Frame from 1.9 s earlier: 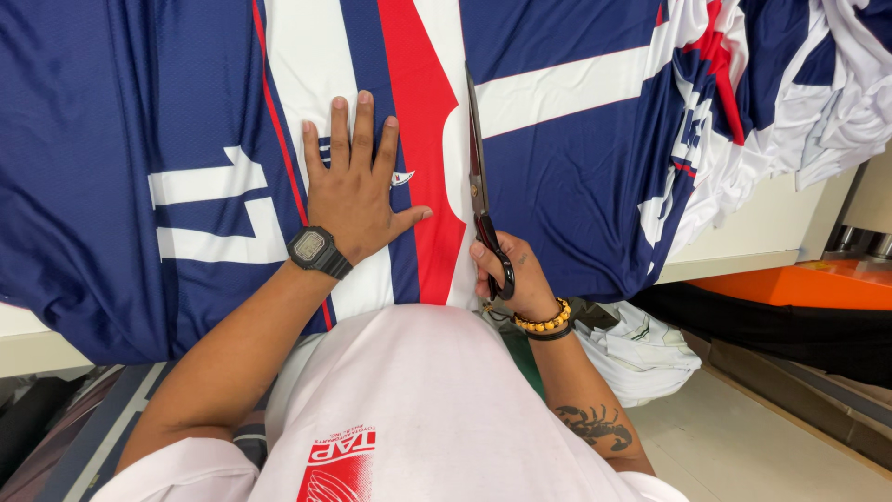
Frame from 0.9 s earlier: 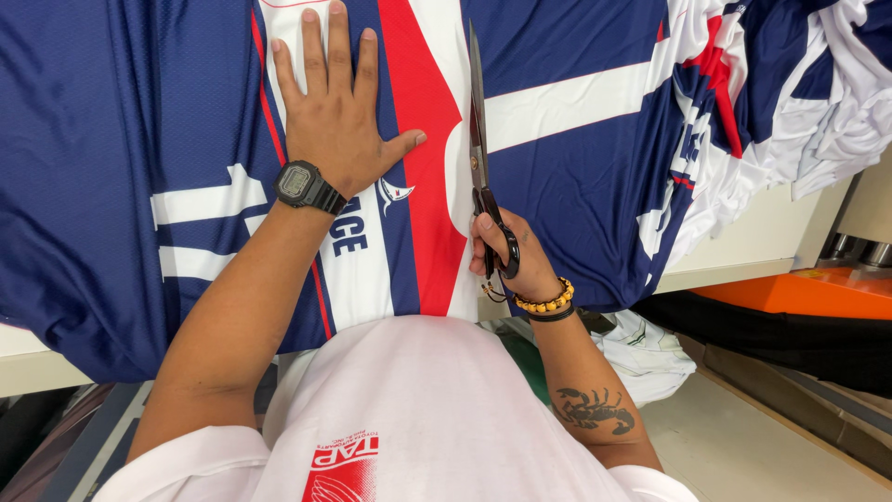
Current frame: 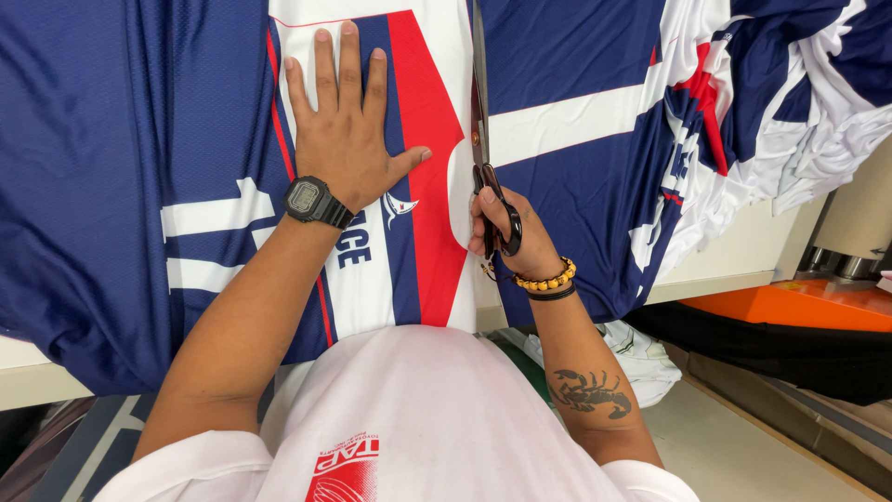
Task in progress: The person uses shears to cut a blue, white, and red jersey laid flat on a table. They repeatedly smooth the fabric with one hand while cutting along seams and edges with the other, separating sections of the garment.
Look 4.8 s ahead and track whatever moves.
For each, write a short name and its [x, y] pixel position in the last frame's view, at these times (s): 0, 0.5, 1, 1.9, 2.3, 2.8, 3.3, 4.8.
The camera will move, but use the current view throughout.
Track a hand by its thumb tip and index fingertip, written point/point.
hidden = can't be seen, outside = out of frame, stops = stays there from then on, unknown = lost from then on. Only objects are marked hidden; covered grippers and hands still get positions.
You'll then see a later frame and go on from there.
black-handled fabric shears: [482, 162] [481, 131] [480, 128] [477, 87] [482, 62] [477, 48] [476, 17] outside
left hand: [426, 150]/[375, 49] [426, 152]/[377, 49] [425, 150]/[375, 44] [427, 149]/[377, 44] [428, 150]/[378, 45] [426, 148]/[375, 43] [424, 148]/[374, 40] [415, 133]/[360, 20]
right hand: [485, 187]/[475, 214] [489, 153]/[476, 186] [476, 153]/[474, 184] [474, 113]/[473, 148] [489, 75]/[476, 121] [482, 62]/[470, 110] [487, 32]/[471, 88] outside/[467, 28]

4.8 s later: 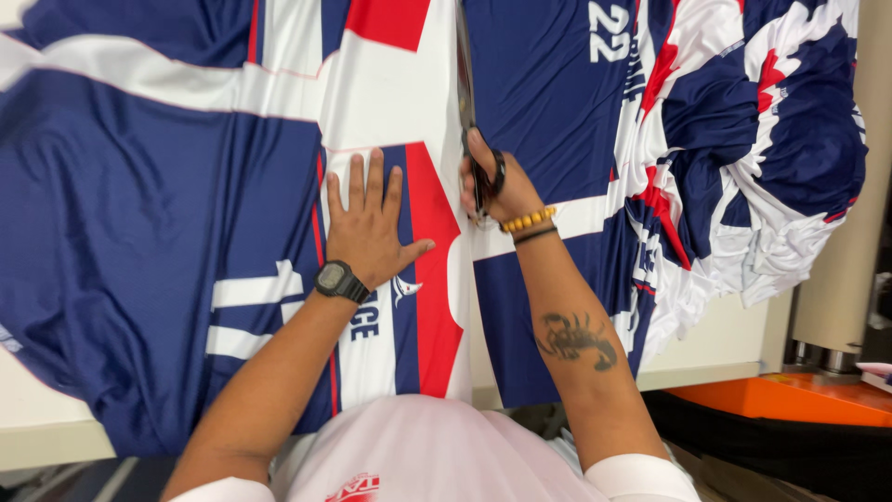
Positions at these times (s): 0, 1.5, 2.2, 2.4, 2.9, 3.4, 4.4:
black-handled fabric shears: [468, 123] [565, 117] outside [662, 3] [546, 305] [566, 339] [586, 361]
navy, white and red jersey panel, number 17: [286, 174] [239, 129] [287, 76] [279, 145] [330, 185] [327, 188] [317, 207]
left hand: [431, 247]/[393, 171] [370, 13]/outside outside [333, 4]/outside [451, 333]/[462, 278] [414, 354]/[404, 289] [361, 341]/[320, 274]
right hand: [478, 138]/[469, 175] [572, 161]/[584, 145] outside [611, 53]/[640, 30] [530, 365]/[545, 340] [557, 390]/[581, 363] [569, 417]/[557, 388]

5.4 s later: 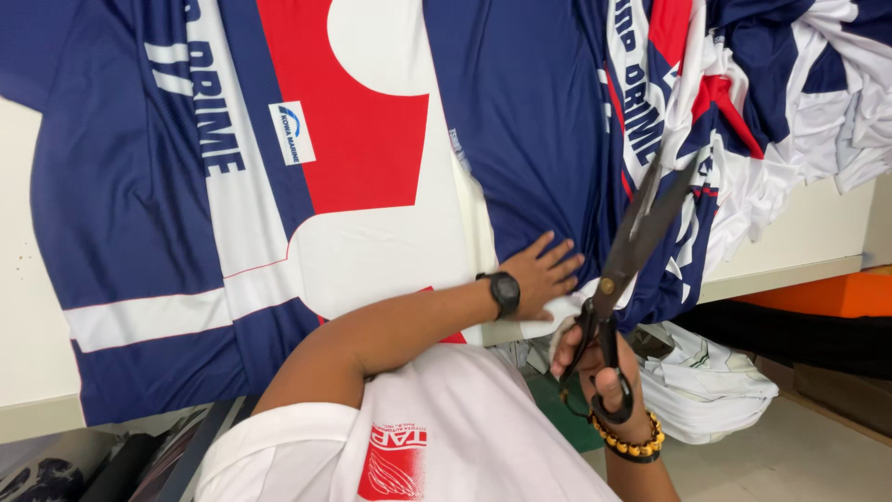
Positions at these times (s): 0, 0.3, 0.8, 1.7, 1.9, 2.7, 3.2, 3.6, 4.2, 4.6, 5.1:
black-handled fabric shears: [610, 282] [573, 284] [580, 307] [505, 306] [503, 291] [483, 239] [482, 240] [478, 232] [469, 203] [471, 202] [467, 171]
long printed jersey fabric, number 22: [669, 132] [662, 130] [692, 116] [639, 123] stops
left hand: [549, 319]/[574, 274] [566, 302]/[598, 265] [595, 123]/[572, 62] [437, 243]/[399, 163] stops
right hand: [613, 378]/[569, 339] [575, 370]/[543, 338] [567, 392]/[542, 355] [509, 354]/[507, 356] [507, 335]/[504, 338] [485, 274]/[484, 286] [479, 272]/[486, 292] [480, 263]/[479, 284] [469, 232]/[472, 259] [467, 232]/[474, 257] [472, 199]/[471, 227]

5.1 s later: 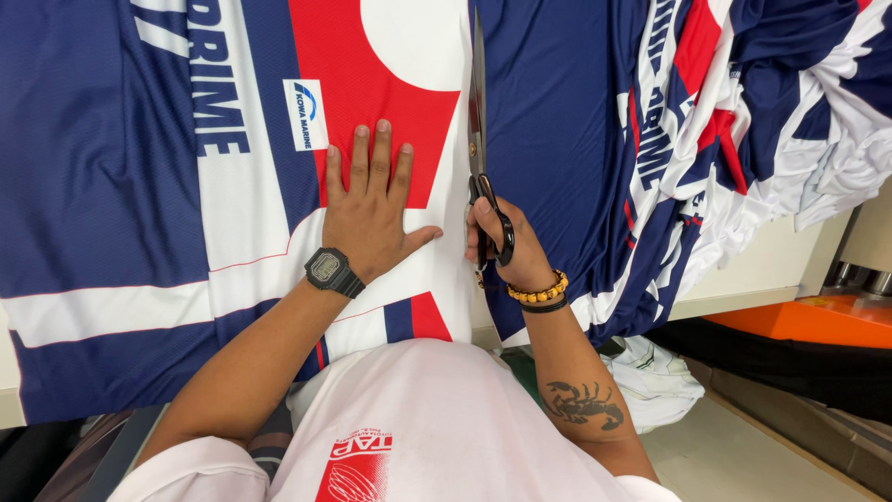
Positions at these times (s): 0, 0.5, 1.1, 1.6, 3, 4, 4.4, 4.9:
black-handled fabric shears: [478, 167] [476, 160] [480, 147] [485, 129] [483, 72] [489, 7] outside outside
left hand: [440, 236]/[406, 142] [438, 233]/[405, 142] [446, 38]/outside [427, 31]/outside [424, 21]/outside [426, 5]/outside outside outside
right hand: [481, 200]/[471, 226] [477, 190]/[468, 217] [482, 176]/[471, 206] [488, 153]/[475, 187] [488, 81]/[473, 127] [483, 26]/[475, 80] outside/[480, 17] outside

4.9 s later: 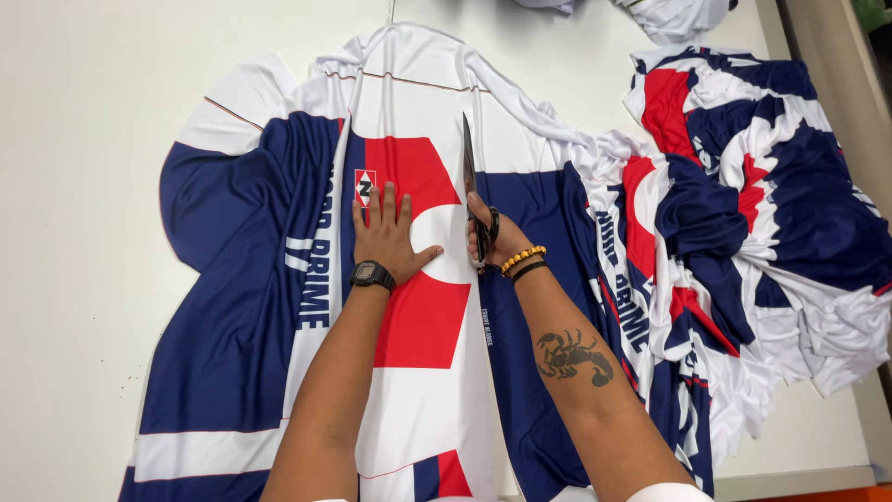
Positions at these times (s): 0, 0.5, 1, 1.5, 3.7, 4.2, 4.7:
black-handled fabric shears: [471, 188] [477, 160] [477, 126] [471, 92] hidden [436, 459] [462, 452]
navy, white and red jersey panel, number 17: [307, 314] [307, 314] [307, 314] [307, 314] [443, 436] outside outside
left hand: [439, 249]/[404, 194] [443, 246]/[409, 187] [449, 242]/[417, 185] [452, 239]/[419, 183] outside/[474, 483] unknown
right hand: [468, 194]/[471, 227] [475, 161]/[478, 195] [480, 125]/[480, 165] [474, 86]/[478, 124] unknown

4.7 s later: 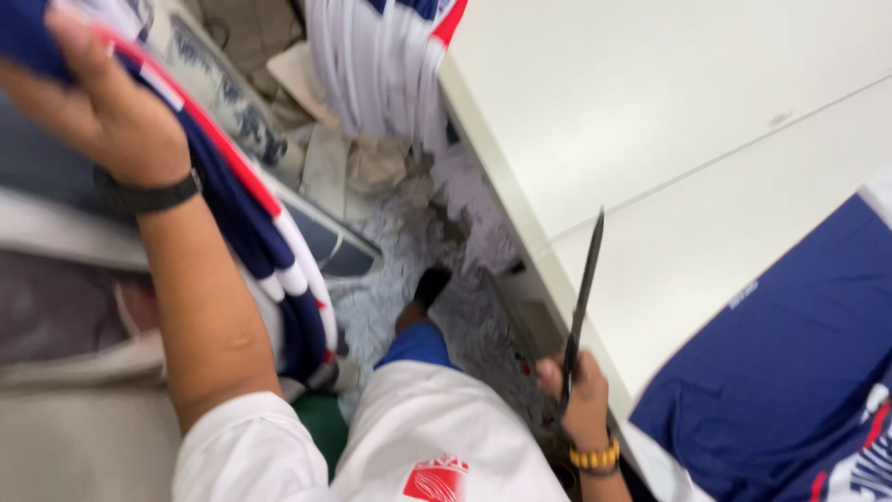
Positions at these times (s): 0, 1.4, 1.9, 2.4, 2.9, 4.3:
black-handled fabric shears: [576, 328] [650, 490] [665, 501] [638, 457] [638, 429] [789, 402]
navy, white and red jersey panel, number 17: [230, 188] outside hidden hidden hidden hidden
long printed jersey fabric, number 22: [801, 383] [801, 383] [870, 376] [839, 422] hidden [817, 274]
right hand: [545, 365]/[555, 368] [594, 443]/[592, 448] [633, 458]/[634, 491] [607, 413]/[614, 436] [601, 426]/[610, 432] [722, 401]/[750, 408]

